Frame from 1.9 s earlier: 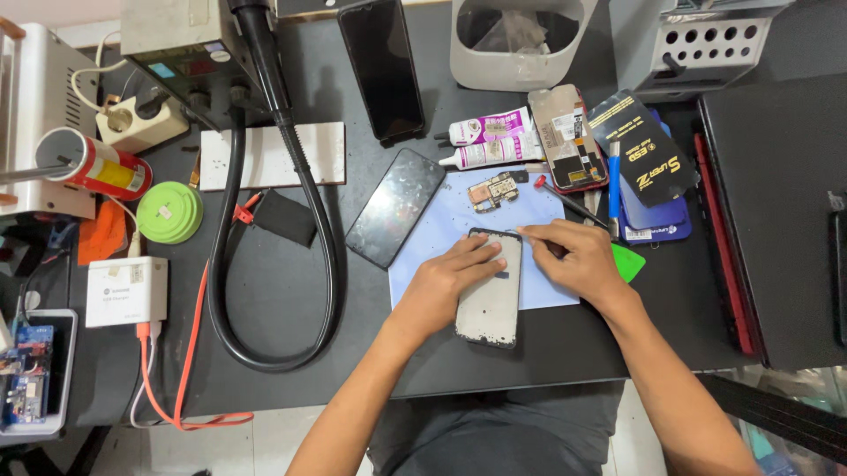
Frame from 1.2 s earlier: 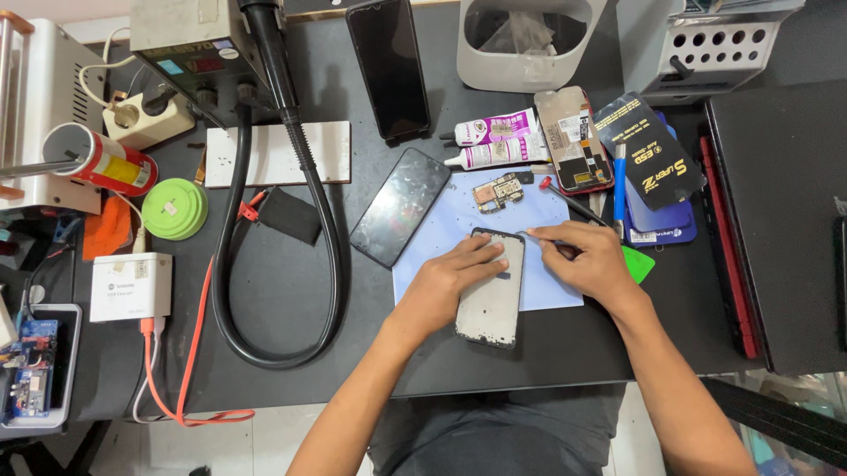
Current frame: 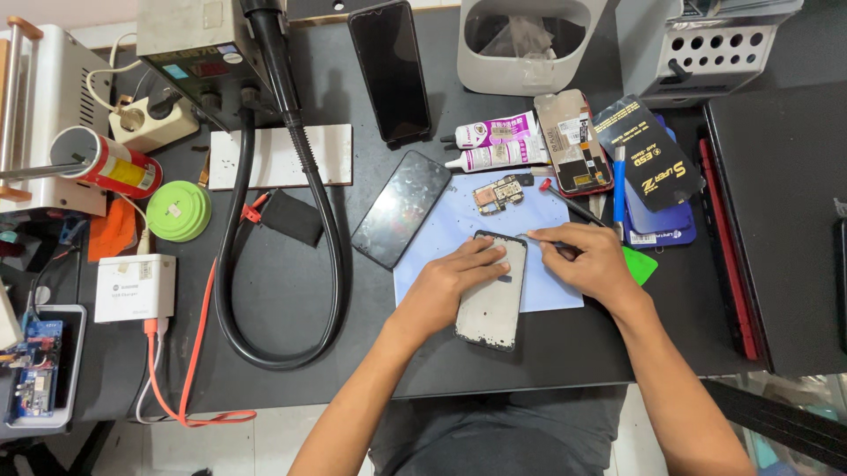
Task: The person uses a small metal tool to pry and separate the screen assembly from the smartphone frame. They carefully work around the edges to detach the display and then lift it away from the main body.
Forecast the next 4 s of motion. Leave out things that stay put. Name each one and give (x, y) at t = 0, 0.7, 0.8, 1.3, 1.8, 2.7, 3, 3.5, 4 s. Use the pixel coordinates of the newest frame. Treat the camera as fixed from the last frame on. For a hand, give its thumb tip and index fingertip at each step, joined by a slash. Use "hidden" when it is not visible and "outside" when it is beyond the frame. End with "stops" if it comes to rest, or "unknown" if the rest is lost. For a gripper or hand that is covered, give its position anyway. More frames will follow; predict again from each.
gray smartphone frame: (492, 291) (492, 291) (492, 291) (493, 296) (491, 295) (489, 291) (492, 291) (473, 275) (436, 143)
metal tweezers: (557, 245) (551, 243) (552, 235) (526, 240) (530, 234) (548, 226) (558, 222) (569, 211) (555, 174)
left hand: (476, 284)/(504, 263) (478, 283)/(506, 264) (476, 282)/(505, 264) (485, 290)/(507, 270) (483, 288)/(505, 269) (481, 285)/(502, 264) (483, 286)/(504, 263) (471, 279)/(474, 247) (455, 161)/(442, 128)
right hand: (545, 245)/(536, 231) (538, 244)/(532, 230) (541, 237)/(536, 219) (518, 248)/(523, 242) (525, 240)/(527, 230) (537, 229)/(540, 224) (546, 221)/(548, 221) (558, 214)/(562, 212) (538, 180)/(524, 178)

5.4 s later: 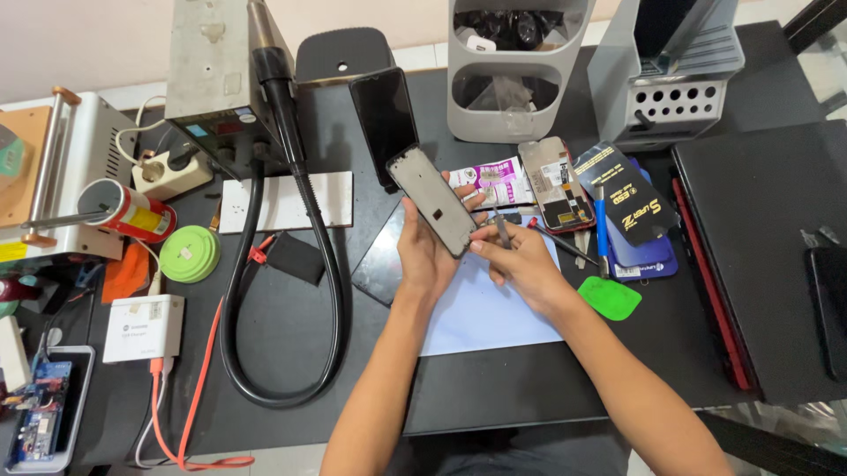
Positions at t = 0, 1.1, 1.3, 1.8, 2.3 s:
left hand: (398, 193)/(448, 168) (409, 199)/(470, 184) stops
right hand: (474, 246)/(472, 240) (490, 240)/(511, 255) (470, 265)/(500, 256) (476, 253)/(484, 247) (470, 266)/(489, 251)

